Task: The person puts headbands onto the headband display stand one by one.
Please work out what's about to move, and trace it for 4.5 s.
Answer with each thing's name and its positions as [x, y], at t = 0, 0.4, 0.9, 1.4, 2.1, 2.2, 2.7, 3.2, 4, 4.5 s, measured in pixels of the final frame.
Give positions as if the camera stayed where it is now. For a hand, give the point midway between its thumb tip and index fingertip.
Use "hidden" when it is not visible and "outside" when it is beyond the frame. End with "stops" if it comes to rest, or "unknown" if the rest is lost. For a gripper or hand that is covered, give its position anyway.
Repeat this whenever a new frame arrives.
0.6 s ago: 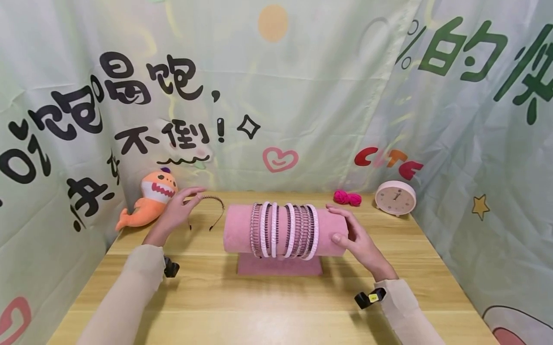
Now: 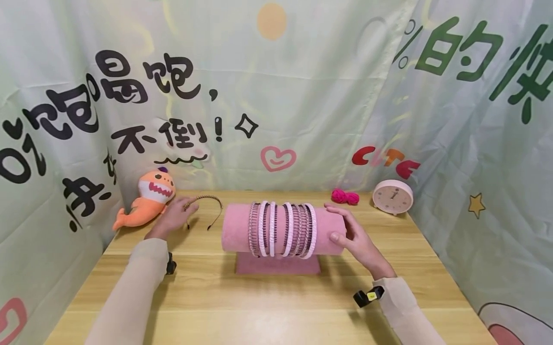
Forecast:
thin beaded headband: [205, 209] [205, 209] [208, 210] [207, 214] [200, 225] [200, 225] [202, 227] [196, 232] [195, 243] [192, 247]
left hand: [200, 202] [200, 208] [199, 209] [196, 211] [191, 219] [193, 218] [192, 223] [184, 228] [183, 234] [179, 239]

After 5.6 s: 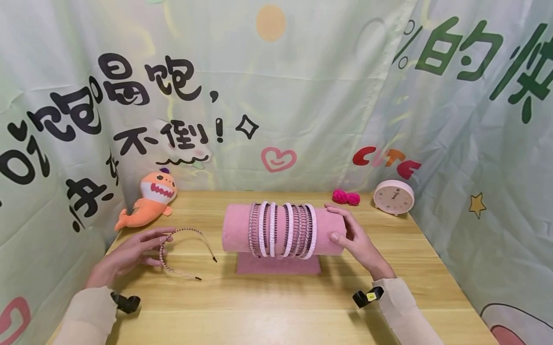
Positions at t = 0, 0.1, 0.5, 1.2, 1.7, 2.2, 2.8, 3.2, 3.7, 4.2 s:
thin beaded headband: [183, 250] [183, 250] [184, 240] [201, 218] [216, 222] [225, 225] [229, 227] [234, 227] [243, 227] [246, 227]
left hand: [172, 235] [172, 234] [175, 224] [197, 206] [220, 211] [231, 213] [232, 219] [238, 220] [247, 219] [250, 219]

